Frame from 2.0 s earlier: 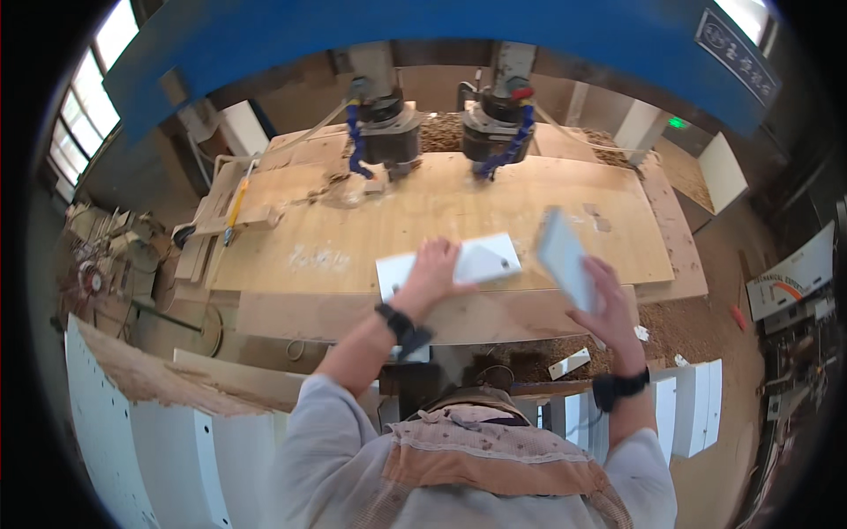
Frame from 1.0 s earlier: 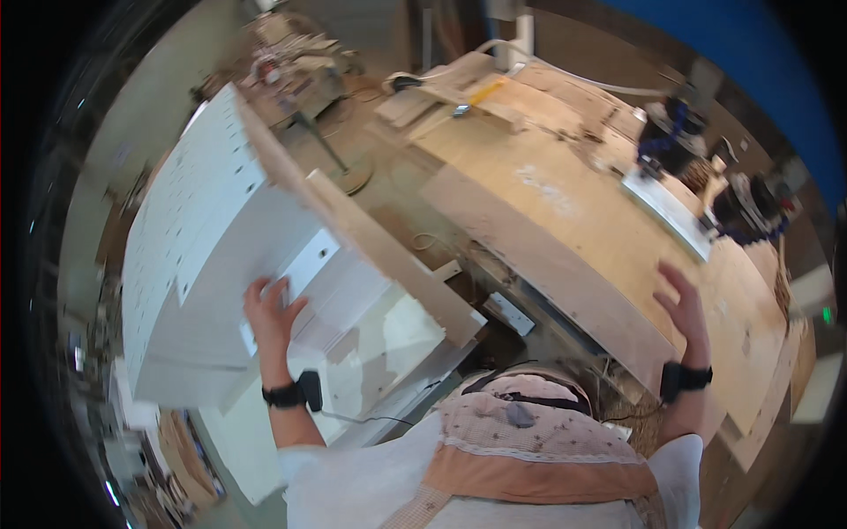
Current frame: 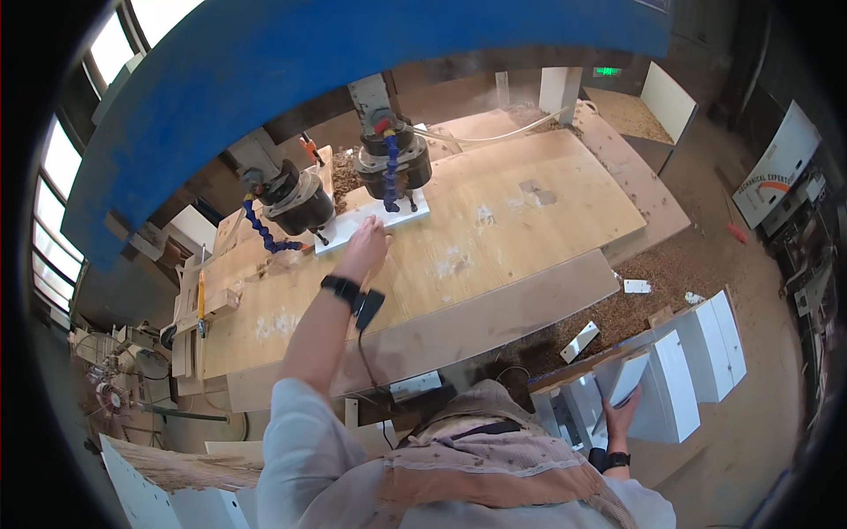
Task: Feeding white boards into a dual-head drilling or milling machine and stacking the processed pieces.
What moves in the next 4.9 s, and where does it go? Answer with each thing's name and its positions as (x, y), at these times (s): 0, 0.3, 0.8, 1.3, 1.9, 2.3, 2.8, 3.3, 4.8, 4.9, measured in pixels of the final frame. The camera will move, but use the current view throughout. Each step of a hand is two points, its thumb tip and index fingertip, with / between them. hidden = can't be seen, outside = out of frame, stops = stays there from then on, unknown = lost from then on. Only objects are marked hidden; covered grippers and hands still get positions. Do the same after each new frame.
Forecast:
white rectangular board: (372, 221) (384, 256) (343, 434) (350, 447) (351, 442) (288, 492) (223, 526) stops
white rectangular board: (627, 378) (599, 279) (389, 242) (445, 231) (396, 259) (379, 217) (371, 223) (371, 223) (343, 445) (313, 475)
white rectangular board: hidden hidden hidden hidden hidden hidden hidden (583, 402) (377, 222) (374, 224)
left hand: (392, 243)/(381, 224) (415, 268)/(391, 236) (377, 457)/(348, 422) (389, 471)/(352, 443) (390, 466)/(356, 433) (335, 513)/(292, 492) outside (317, 407)/(302, 381) (385, 455)/(358, 422) (352, 487)/(315, 461)
right hand: (601, 404)/(636, 383) (574, 325)/(612, 263) (389, 258)/(379, 231) (437, 244)/(450, 215) (400, 274)/(389, 250) (388, 223)/(377, 214) (432, 330)/(414, 313) (582, 427)/(614, 401) (388, 232)/(377, 223) (388, 227)/(377, 218)

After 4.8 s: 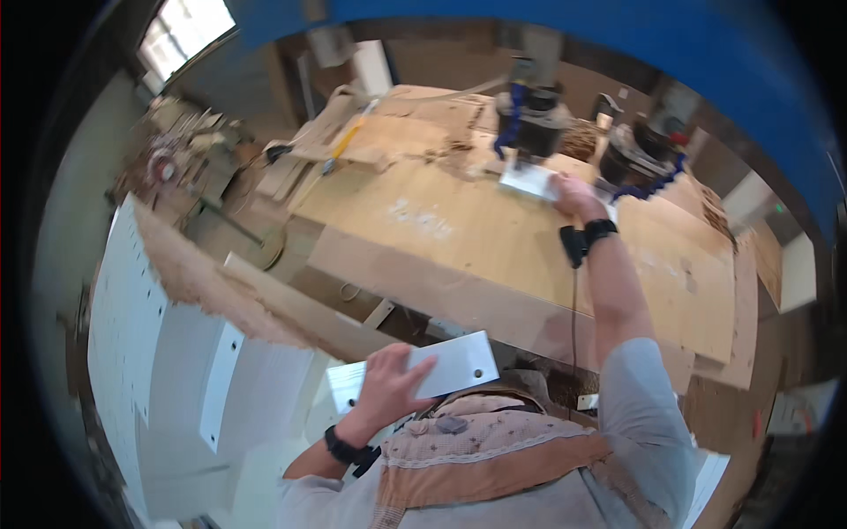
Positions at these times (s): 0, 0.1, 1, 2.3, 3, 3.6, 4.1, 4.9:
white rectangular board: (413, 373) (362, 384) (218, 388) (218, 388) hidden hidden hidden hidden
white rectangular board: (557, 190) (552, 189) (572, 192) (481, 353) (212, 394) (222, 388) stops
white rectangular board: hidden hidden hidden (559, 241) (558, 189) (558, 189) (558, 189) (452, 360)
white rectangular board: hidden hidden hidden hidden hidden hidden (599, 454) (560, 223)
left hand: (435, 400)/(439, 360) (382, 410)/(369, 370) (307, 323)/(292, 298) (484, 379)/(503, 338) (235, 411)/(209, 387) (352, 315)/(344, 289) (558, 250)/(563, 228) (454, 386)/(467, 342)
right hand: (559, 206)/(554, 190) (561, 201)/(556, 185) (578, 458)/(597, 455) (555, 261)/(559, 229) (539, 260)/(533, 233) (565, 464)/(594, 462) (571, 464)/(602, 465) (556, 238)/(554, 211)

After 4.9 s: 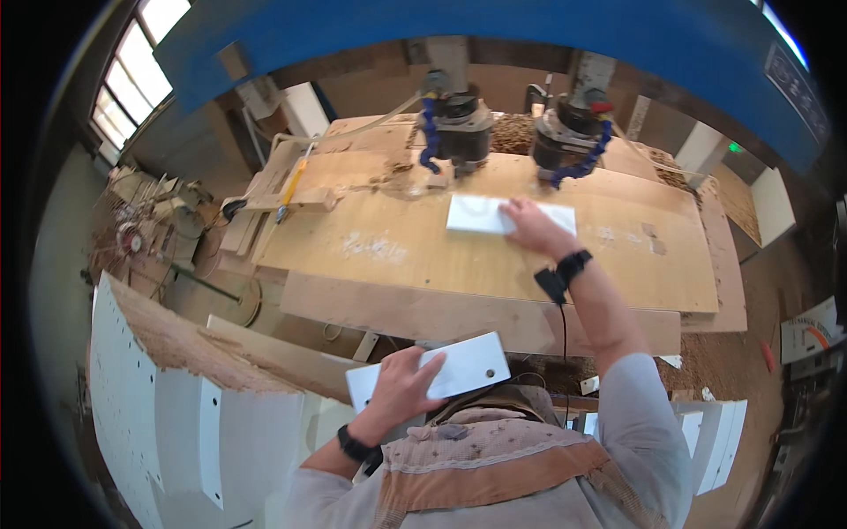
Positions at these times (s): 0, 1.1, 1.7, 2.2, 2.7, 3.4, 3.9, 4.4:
white rectangular board: (427, 374) (209, 436) (209, 436) (209, 436) (209, 436) hidden hidden hidden
white rectangular board: (511, 218) (508, 184) (508, 184) (501, 286) (321, 426) (207, 440) stops
white rectangular board: hidden hidden (611, 436) (601, 271) (501, 186) (497, 184) (497, 184) (492, 190)
white rectangular board: hidden hidden hidden hidden hidden hidden (580, 429) (653, 417)
left hand: (440, 399)/(441, 354) (293, 358)/(276, 333) (511, 235)/(510, 215) (518, 312)/(515, 268) (352, 451)/(325, 411) (225, 418)/(200, 401) (448, 328)/(453, 300) (501, 205)/(492, 179)
right hand: (511, 234)/(503, 208) (587, 440)/(603, 431) (583, 449)/(616, 445) (603, 322)/(627, 274) (512, 199)/(500, 184) (642, 356)/(634, 359) (559, 450)/(591, 446) (628, 423)/(667, 421)

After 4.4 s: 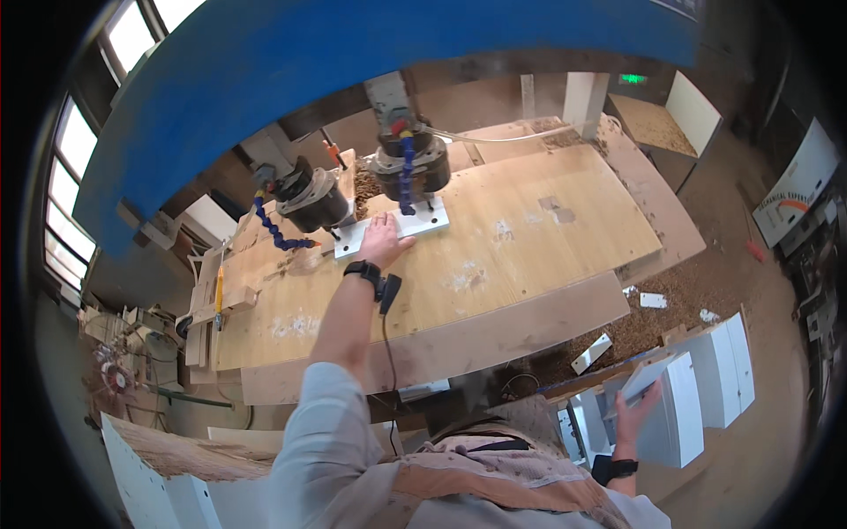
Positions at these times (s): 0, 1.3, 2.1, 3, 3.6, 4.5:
white rectangular board: (390, 227) (208, 513) (207, 514) (207, 514) hidden hidden
white rectangular board: (641, 380) (397, 223) (397, 223) (409, 397) (213, 519) hidden
white rectangular board: hidden hidden (584, 414) (430, 269) (415, 218) (422, 222)
left hand: (406, 237)/(390, 217) (229, 525)/(207, 516) (364, 372)/(358, 340) (442, 412)/(429, 365) outside/(210, 513) (295, 379)/(286, 358)
right hand: (617, 395)/(659, 377) (441, 316)/(425, 295) (573, 438)/(607, 424) (434, 292)/(423, 258) (413, 236)/(394, 215) (582, 437)/(607, 423)

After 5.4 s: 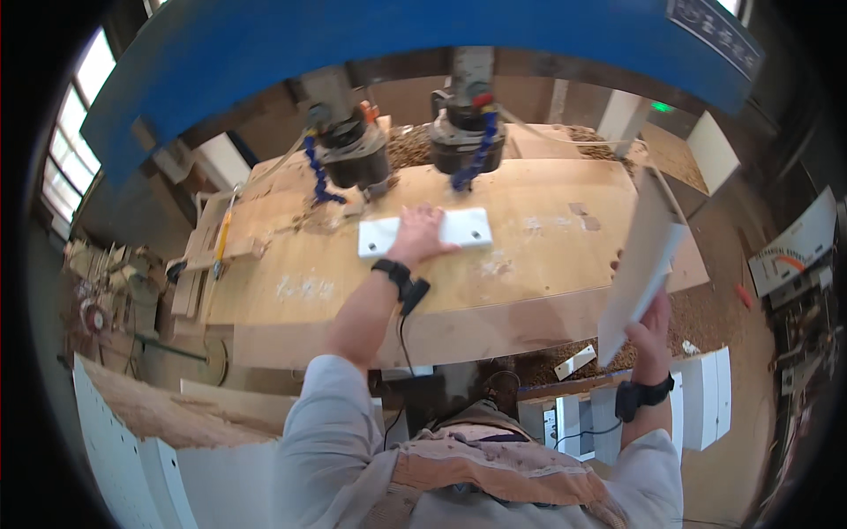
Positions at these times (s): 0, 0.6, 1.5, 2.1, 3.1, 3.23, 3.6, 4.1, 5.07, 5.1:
white rectangular board: (425, 233) (304, 457) (176, 495) (176, 495) (176, 495) (176, 495) hidden hidden hidden hidden
white rectangular board: (639, 271) (413, 202) (430, 194) (430, 194) (323, 433) (261, 466) (182, 518) (171, 495) stops
white rectangular board: hidden hidden hidden (577, 408) (416, 209) (418, 201) (379, 222) (379, 222) (436, 282) (436, 301)
white rectangular board: hidden hidden hidden hidden hidden hidden hidden hidden (545, 264) (512, 260)
left hand: (459, 251)/(438, 212) (349, 472)/(313, 434) (251, 404)/(234, 384) (427, 284)/(427, 261) (359, 455)/(338, 414) (302, 490)/(260, 456) (200, 516)/(170, 502) (256, 398)/(232, 386) (460, 296)/(441, 254) (463, 316)/(447, 273)
right hand: (633, 318)/(639, 254) (430, 208)/(414, 201) (561, 415)/(574, 402) (554, 435)/(581, 420) (433, 213)/(426, 204) (438, 205)/(427, 198) (422, 243)/(403, 218) (691, 362)/(710, 346) (560, 320)/(570, 262) (534, 309)/(538, 251)

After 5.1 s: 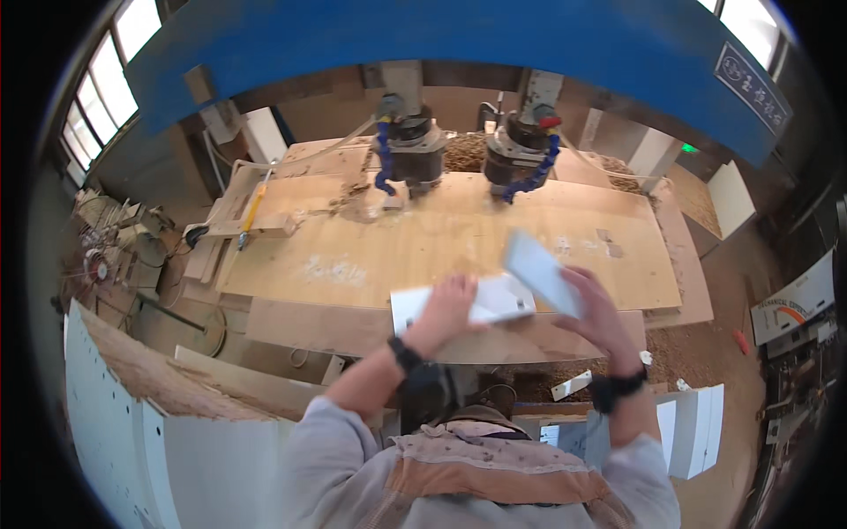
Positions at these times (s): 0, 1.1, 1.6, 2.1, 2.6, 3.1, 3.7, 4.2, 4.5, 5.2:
white rectangular board: (462, 304) (151, 471) (151, 471) (151, 471) (151, 471) (151, 471) hidden hidden hidden hidden
white rectangular board: (544, 274) (459, 206) (459, 206) (446, 205) (423, 376) (183, 501) (148, 478) stops
white rectangular board: hidden hidden (656, 433) (700, 401) (488, 263) (462, 200) (458, 204) (458, 204) (451, 206) (415, 407)
white rectangular board: hidden hidden hidden hidden hidden hidden hidden (655, 440) (688, 407) (462, 235)
left hand: (482, 323)/(473, 279) (194, 469)/(157, 455) (429, 346)/(424, 315) (470, 225)/(457, 198) (439, 398)/(436, 350) (233, 515)/(181, 479) (284, 451)/(261, 432) (476, 271)/(472, 249) (475, 225)/(460, 199) (440, 424)/(429, 386)
right hand: (556, 323)/(566, 269) (575, 284)/(573, 265) (644, 462)/(670, 446) (676, 428)/(712, 407) (498, 286)/(493, 248) (471, 211)/(458, 193) (647, 311)/(652, 294) (640, 453)/(673, 437) (666, 429)/(704, 402) (456, 250)/(452, 224)

